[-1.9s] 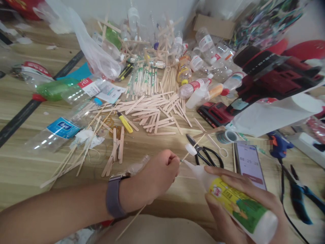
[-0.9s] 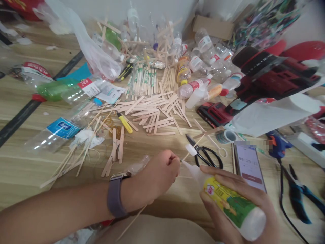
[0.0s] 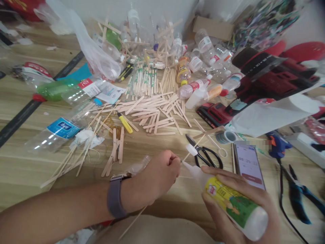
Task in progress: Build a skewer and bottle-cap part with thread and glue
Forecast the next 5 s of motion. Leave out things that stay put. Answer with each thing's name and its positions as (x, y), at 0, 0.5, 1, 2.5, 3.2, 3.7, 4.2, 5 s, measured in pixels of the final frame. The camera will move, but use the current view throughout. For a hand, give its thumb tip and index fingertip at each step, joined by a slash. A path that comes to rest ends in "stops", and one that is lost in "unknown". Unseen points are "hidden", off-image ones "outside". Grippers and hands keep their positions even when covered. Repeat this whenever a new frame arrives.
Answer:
white glue bottle with yellow-green label: (229, 199) (240, 201) (236, 192) (232, 192) (229, 202) (236, 199) (234, 193) (239, 196)
right hand: (206, 190)/(219, 181) (209, 190)/(226, 179) (210, 185)/(228, 176) (202, 185)/(223, 173) (199, 187)/(213, 179) (201, 187)/(218, 177) (205, 186)/(224, 175) (209, 188)/(234, 179)

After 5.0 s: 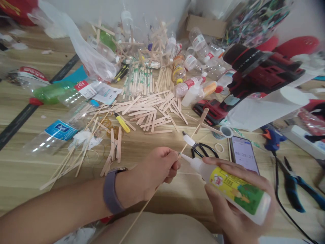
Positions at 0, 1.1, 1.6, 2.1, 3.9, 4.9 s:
white glue bottle with yellow-green label: (230, 186) (237, 155) (206, 139) (203, 136) (228, 199) (238, 200)
wooden skewer with white bottle cap and crossed sticks: (180, 155) (181, 157) (181, 160) (182, 161) (181, 157) (181, 157)
right hand: (203, 180)/(224, 170) (212, 154)/(211, 147) (191, 140)/(202, 149) (193, 137)/(203, 147) (192, 191)/(204, 177) (197, 184)/(211, 173)

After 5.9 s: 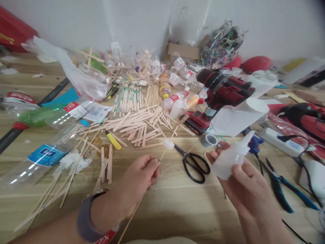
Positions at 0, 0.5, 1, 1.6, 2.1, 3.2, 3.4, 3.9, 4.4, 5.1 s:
white glue bottle with yellow-green label: (231, 158) (188, 134) stops
wooden skewer with white bottle cap and crossed sticks: (159, 162) (152, 161) (153, 164) (152, 174) (154, 174) (156, 173) (156, 173) (154, 173) (153, 172) (153, 183)
left hand: (159, 161)/(157, 172) (154, 157)/(153, 166) (156, 156)/(154, 165) (157, 155)/(157, 163) (155, 154)/(157, 161) (162, 158)/(157, 162) (161, 159)/(155, 161) (158, 159)/(153, 159) (161, 157)/(156, 157) (165, 167)/(160, 171)
right hand: (229, 161)/(221, 146) (184, 136)/(187, 133) (186, 140)/(191, 133) (136, 197)/(149, 208) (140, 194)/(150, 208) (142, 202)/(149, 215) (143, 201)/(149, 216) (141, 201)/(149, 214) (138, 198)/(148, 215) (131, 216)/(142, 234)

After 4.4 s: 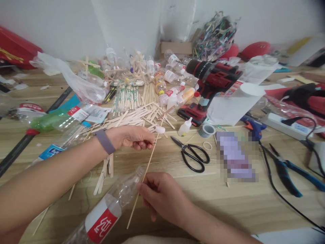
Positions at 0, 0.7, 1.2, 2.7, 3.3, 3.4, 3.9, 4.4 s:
wooden skewer with white bottle cap and crossed sticks: (149, 161) (149, 171) (145, 169) (152, 162) (154, 161) (154, 162) (153, 169) (151, 170)
left hand: (156, 146)/(151, 147) (160, 155)/(154, 158) (154, 161)/(149, 165) (155, 157)/(155, 165) (154, 159)/(153, 164) (153, 158)/(151, 164) (147, 173)/(144, 173) (147, 171)/(143, 171)
right hand: (137, 186)/(145, 199) (130, 202)/(141, 216) (156, 160)/(158, 163) (143, 169)/(142, 195) (136, 170)/(140, 186) (134, 175)/(139, 189) (134, 196)/(136, 208) (127, 195)/(137, 210)

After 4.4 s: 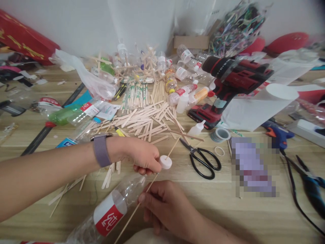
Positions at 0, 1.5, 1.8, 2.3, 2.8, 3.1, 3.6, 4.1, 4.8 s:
left hand: (154, 174)/(150, 174) (153, 181)/(148, 177) (153, 179)/(149, 176) (154, 178)/(149, 175) (154, 176)/(149, 174) (154, 175)/(152, 174) (157, 174)/(159, 175) stops
right hand: (133, 196)/(142, 212) (160, 157)/(163, 167) (159, 155)/(163, 166) (158, 154)/(163, 166) (160, 151)/(164, 163) (161, 151)/(165, 164) (164, 148)/(167, 163) stops

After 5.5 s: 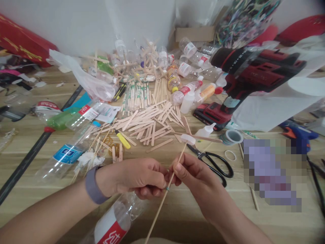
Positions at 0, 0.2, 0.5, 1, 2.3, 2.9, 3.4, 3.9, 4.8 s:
wooden skewer with white bottle cap and crossed sticks: (168, 188) (167, 188) (168, 189) (168, 189) (165, 175) (164, 176) (163, 177) (163, 175) (165, 155)
clear uncapped plastic bottle with red-white label: (113, 224) (113, 224) (113, 224) (113, 224) (113, 224) (113, 224) (113, 224) (113, 224) outside
left hand: (166, 190)/(165, 190) (165, 191)/(165, 189) (166, 191)/(166, 189) (166, 190)/(166, 190) (165, 173)/(159, 177) (165, 171)/(160, 176) (156, 153)/(159, 151) (125, 232)/(131, 181) outside/(128, 201)
right hand: (173, 163)/(175, 177) (173, 162)/(175, 177) (173, 162)/(175, 178) (174, 163)/(175, 178) (168, 152)/(172, 163) (168, 154)/(173, 165) (168, 153)/(173, 163) (171, 147)/(177, 155) (157, 124)/(166, 136)

